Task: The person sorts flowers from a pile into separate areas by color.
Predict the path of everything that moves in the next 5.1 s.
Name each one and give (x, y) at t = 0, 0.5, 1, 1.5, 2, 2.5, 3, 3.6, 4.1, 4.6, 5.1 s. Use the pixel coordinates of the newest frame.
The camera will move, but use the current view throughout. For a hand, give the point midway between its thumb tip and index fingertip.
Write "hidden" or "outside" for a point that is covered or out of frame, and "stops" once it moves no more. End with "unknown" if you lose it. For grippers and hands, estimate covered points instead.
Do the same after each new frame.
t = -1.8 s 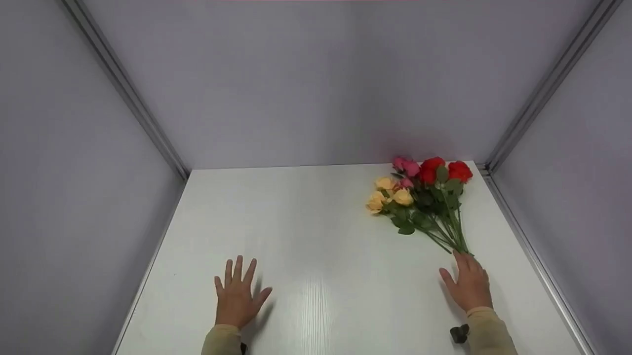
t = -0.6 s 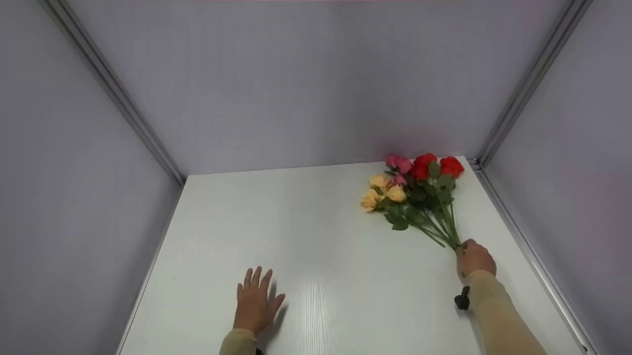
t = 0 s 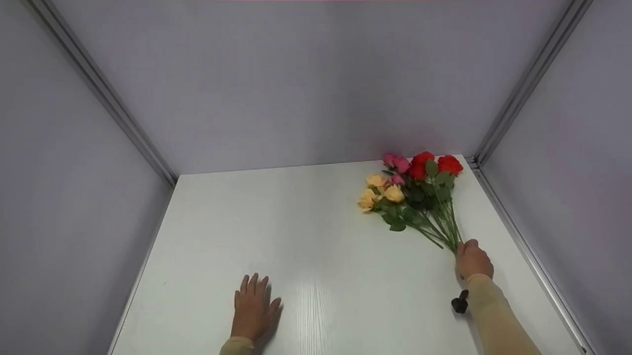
white flower sprig: hidden hidden (451, 188) (456, 178) (421, 179) (389, 190) (355, 197) (319, 223) (311, 230) (307, 235) (277, 237)
left hand: (271, 289) (270, 289) (272, 291) (273, 293) (293, 276) (320, 258) (341, 251) (349, 247) (344, 251) (334, 247) (295, 241)
right hand: (461, 247) (464, 242) (468, 232) (470, 222) (443, 224) (415, 232) (388, 242) (360, 261) (357, 266) (353, 266) (367, 264)

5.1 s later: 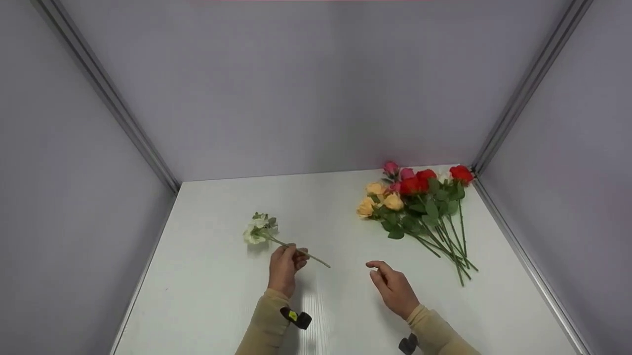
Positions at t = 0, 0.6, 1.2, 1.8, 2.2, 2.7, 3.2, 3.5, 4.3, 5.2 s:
white flower sprig: (278, 242) (242, 242) (211, 234) (216, 237) (211, 239) stops
left hand: (295, 246) (253, 244) (224, 248) (206, 269) (195, 278) (193, 279) stops
right hand: (366, 269) (391, 260) (424, 255) (434, 259) (438, 261) (454, 257) (452, 259) (451, 260) (446, 255) (440, 250)

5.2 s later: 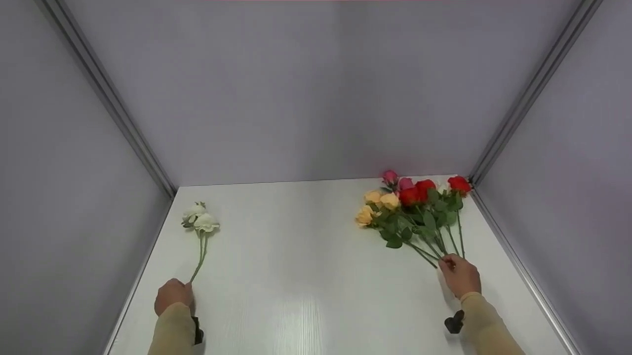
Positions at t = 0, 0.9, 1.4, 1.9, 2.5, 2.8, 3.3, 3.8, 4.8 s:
yellow rose: (412, 226) (410, 216) (374, 220) (338, 225) (312, 235) (294, 231) (285, 236) (260, 240) (250, 236)
left hand: (183, 289) (218, 260) (309, 261) (344, 267) (324, 270) (299, 270) (275, 269) (253, 273) (243, 279)
right hand: (439, 262) (425, 256) (383, 259) (349, 271) (335, 281) (373, 260) (428, 253) (437, 258) (444, 265)

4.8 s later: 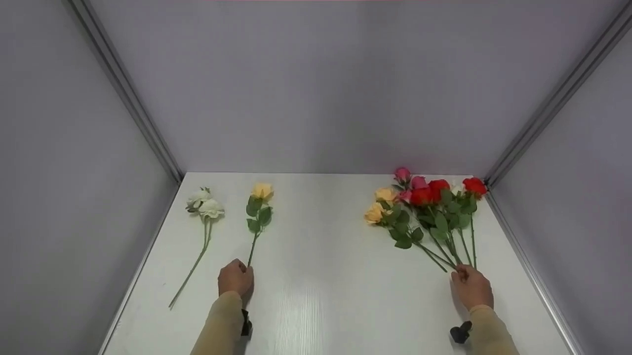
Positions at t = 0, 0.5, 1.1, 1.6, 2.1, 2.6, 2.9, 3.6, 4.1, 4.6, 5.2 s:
yellow rose with bud: (402, 235) (402, 235) (402, 238) (410, 227) (421, 224) (428, 221) (433, 217) (470, 220) (425, 227) (393, 231) (375, 240)
left hand: (246, 270) (244, 270) (244, 269) (245, 270) (245, 271) (245, 271) (245, 270) (251, 261) (324, 279) (355, 291) (357, 293)
right hand: (454, 271) (458, 271) (443, 267) (447, 267) (450, 264) (447, 261) (444, 259) (440, 254) (406, 256) (370, 265) (358, 272)

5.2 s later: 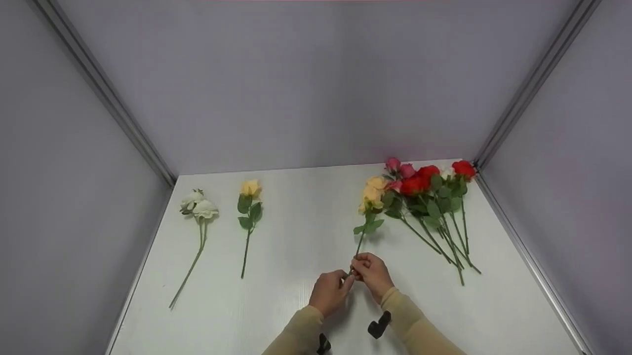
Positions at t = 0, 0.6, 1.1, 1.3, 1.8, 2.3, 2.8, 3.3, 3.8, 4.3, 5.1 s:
yellow rose with bud: (365, 228) (364, 234) (357, 237) (334, 230) (283, 215) (245, 216) (236, 226) (243, 230) stops
left hand: (351, 281) (347, 288) (332, 290) (313, 288) (265, 275) (240, 269) (241, 275) stops
right hand: (351, 260) (354, 259) (370, 261) (392, 261) (442, 259) (441, 263) (441, 263) (438, 262) (447, 256) (442, 253) (442, 250)

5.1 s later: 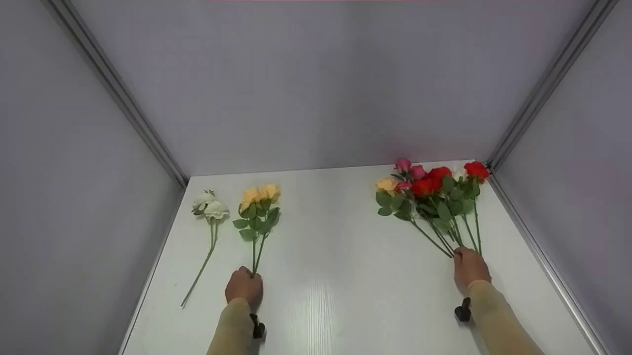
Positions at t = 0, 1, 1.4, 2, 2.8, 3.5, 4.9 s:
small pink rose: (425, 212) (391, 211) (358, 219) (342, 227) (323, 227) stops
left hand: (252, 277) (319, 260) (361, 263) (357, 270) (324, 266) stops
right hand: (453, 253) (401, 252) (372, 265) (358, 280) (430, 269) (430, 269) (477, 267)

